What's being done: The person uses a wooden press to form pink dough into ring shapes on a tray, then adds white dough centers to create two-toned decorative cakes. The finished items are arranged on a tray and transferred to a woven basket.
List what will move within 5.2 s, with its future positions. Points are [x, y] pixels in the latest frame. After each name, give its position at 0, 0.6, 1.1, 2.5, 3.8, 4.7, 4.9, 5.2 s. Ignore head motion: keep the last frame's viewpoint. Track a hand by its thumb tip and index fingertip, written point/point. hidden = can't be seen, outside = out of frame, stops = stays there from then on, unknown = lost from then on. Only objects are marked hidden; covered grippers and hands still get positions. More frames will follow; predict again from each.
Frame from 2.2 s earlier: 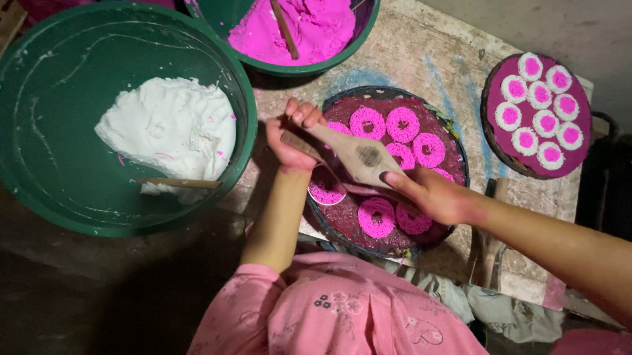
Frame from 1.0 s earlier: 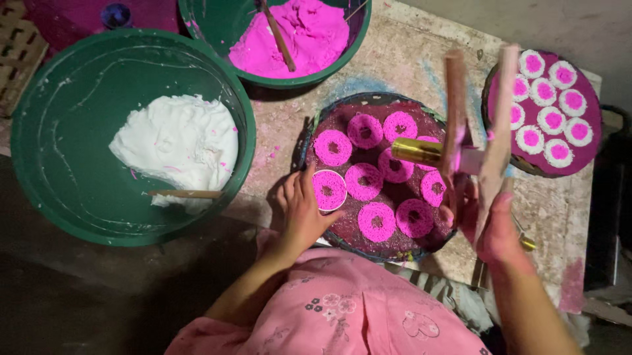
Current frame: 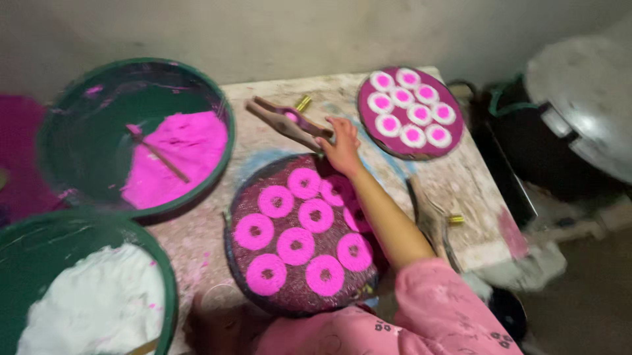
wooden press with white dough: hidden [431, 210] [242, 244] [279, 195] outside outside outside outside
thin white ring mold: [222, 308] hidden hidden hidden hidden [189, 330] stops
left hand: [240, 305]/[203, 301] [274, 267]/[260, 241] [191, 187]/[208, 197] [250, 244]/[247, 210] outside outside outside outside
right hand: [316, 139]/[328, 114] [424, 240]/[435, 228] [291, 223]/[300, 234] [317, 200]/[319, 216] outside/[232, 345] outside outside outside

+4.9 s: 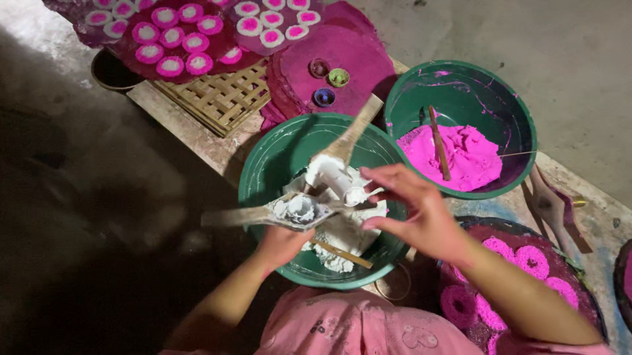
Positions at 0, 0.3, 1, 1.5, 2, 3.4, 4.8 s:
wooden press with white dough: [311, 197] [306, 190] [284, 186] [264, 193] [271, 196] [304, 173] [322, 205]
flat wooden spatula: [342, 253] [342, 253] [343, 253] [346, 231] [375, 266] [346, 214] [366, 207]
left hand: [313, 227]/[318, 208] [319, 209]/[312, 188] [300, 194]/[284, 168] [284, 201]/[260, 177] [285, 202]/[264, 179] [320, 186]/[290, 145] [334, 214]/[327, 174]
right hand: [366, 227]/[362, 172] [356, 194]/[362, 177] [355, 231]/[334, 216] [368, 241]/[366, 240] [411, 273]/[389, 263] [371, 241]/[359, 217] [412, 224]/[400, 218]

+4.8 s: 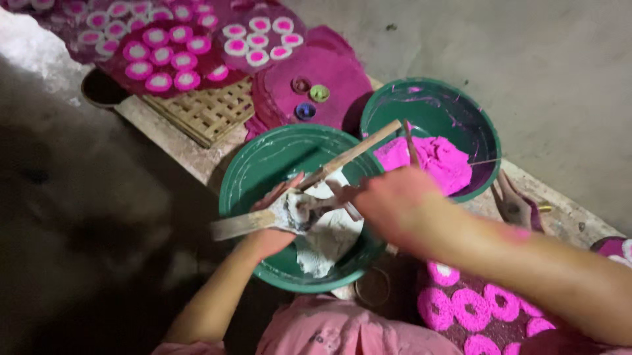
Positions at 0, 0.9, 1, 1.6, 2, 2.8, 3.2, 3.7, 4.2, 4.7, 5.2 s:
wooden press with white dough: [294, 205] [268, 175] [276, 177] [338, 196] [415, 283] [565, 323] [525, 320] [497, 312] [560, 324] [537, 319] [569, 341]
flat wooden spatula: [334, 204] [320, 210] [323, 195] [335, 259] stops
round black woven tray: [484, 306] [484, 306] [484, 306] [484, 306] [484, 306] [484, 306] [484, 306] [484, 306] [484, 306] [484, 306] [498, 313]
maroon mesh mat with pink ring cakes: [486, 306] [486, 306] [486, 306] [486, 306] [486, 306] [486, 306] [486, 306] [486, 306] [486, 306] [486, 306] [499, 313]
left hand: [306, 214]/[298, 175] [283, 188]/[246, 148] [291, 188]/[280, 158] [327, 238]/[348, 221] [402, 292]/[405, 266] [510, 256]/[562, 211] [471, 241]/[494, 233] [441, 233]/[457, 234] [516, 245]/[534, 236] [494, 235]/[507, 242] [455, 255]/[462, 242]
right hand: [373, 216]/[363, 211] [335, 222]/[323, 208] [338, 208]/[327, 194] [404, 194]/[404, 143] [487, 324]/[533, 294] outside outside [532, 348]/outside outside outside outside

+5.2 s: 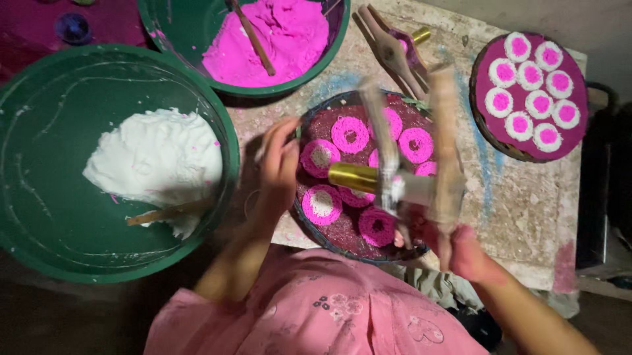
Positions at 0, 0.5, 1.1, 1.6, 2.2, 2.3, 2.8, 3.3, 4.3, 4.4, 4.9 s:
wooden press with white dough: [420, 187] [496, 173] [381, 193] [354, 184] [400, 211] [403, 213] [398, 212] [452, 221] [424, 159] [418, 158] [439, 164]
left hand: [295, 149]/[302, 127] [288, 163]/[290, 131] [289, 111]/[325, 98] [280, 121]/[290, 125] [333, 140]/[348, 142] [341, 138]/[352, 145] [339, 137]/[352, 149] [395, 139]/[405, 148] [371, 75]/[381, 91] [368, 75]/[379, 92] [379, 71]/[408, 84]
right hand: [464, 226]/[406, 212] [493, 239]/[449, 192] [418, 205]/[394, 226] [384, 201]/[385, 221] [438, 231]/[428, 262] [436, 234]/[429, 258] [424, 234]/[416, 245] [480, 244]/[472, 266] [446, 179]/[440, 179] [443, 178]/[433, 184] [469, 181]/[451, 206]

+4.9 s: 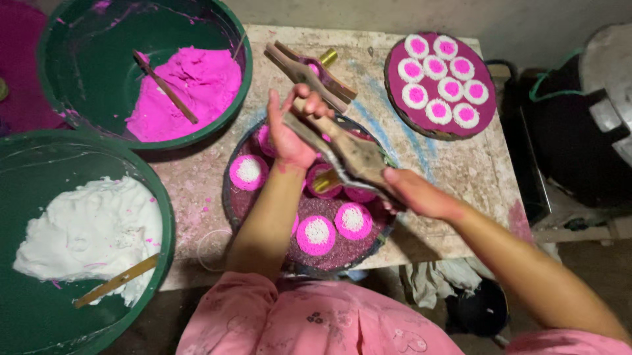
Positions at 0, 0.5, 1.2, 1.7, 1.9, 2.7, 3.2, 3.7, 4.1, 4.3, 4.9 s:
wooden press with white dough: [355, 163] [383, 165] [379, 130] [358, 123] [346, 115] [328, 103] [360, 96] [449, 213] [423, 227] [419, 223] [424, 227]
left hand: [272, 95]/[301, 100] [329, 100]/[338, 116] [325, 61]/[331, 75] [302, 50]/[316, 66] [284, 39]/[297, 53] [256, 44]/[284, 43] [317, 117]/[301, 88] [234, 166]/[225, 145] [235, 221]/[225, 206] [234, 223]/[226, 214] [245, 218]/[233, 211]
right hand: [388, 171]/[385, 198] [408, 179]/[414, 197] [400, 139]/[405, 152] [382, 133]/[387, 149] [371, 125]/[375, 146] [349, 114]/[359, 127] [377, 114]/[375, 126] [440, 239]/[457, 247] [420, 255]/[444, 258] [421, 237]/[444, 232] [371, 140]/[370, 137]

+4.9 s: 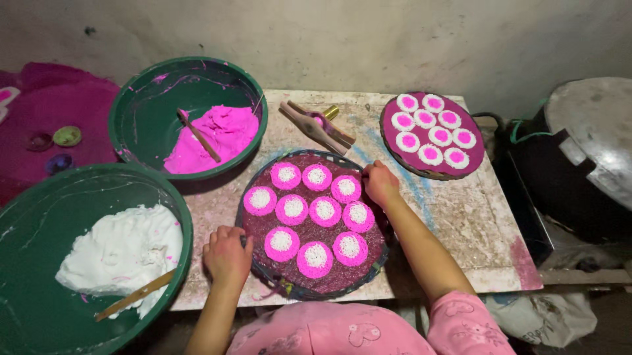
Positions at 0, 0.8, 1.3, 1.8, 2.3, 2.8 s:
maroon mesh mat with pink ring cakes: [312, 223] [405, 187] [453, 195] [445, 189] stops
left hand: [251, 239]/[241, 232] [372, 151]/[365, 147] [435, 155]/[430, 152] [302, 190]/[300, 181] [237, 271]/[226, 251] [29, 287]/[72, 267]
right hand: [362, 174]/[362, 172] [496, 156]/[500, 154] [541, 178]/[543, 172] [465, 276]/[473, 263] [333, 236]/[330, 217] [169, 237]/[157, 232]

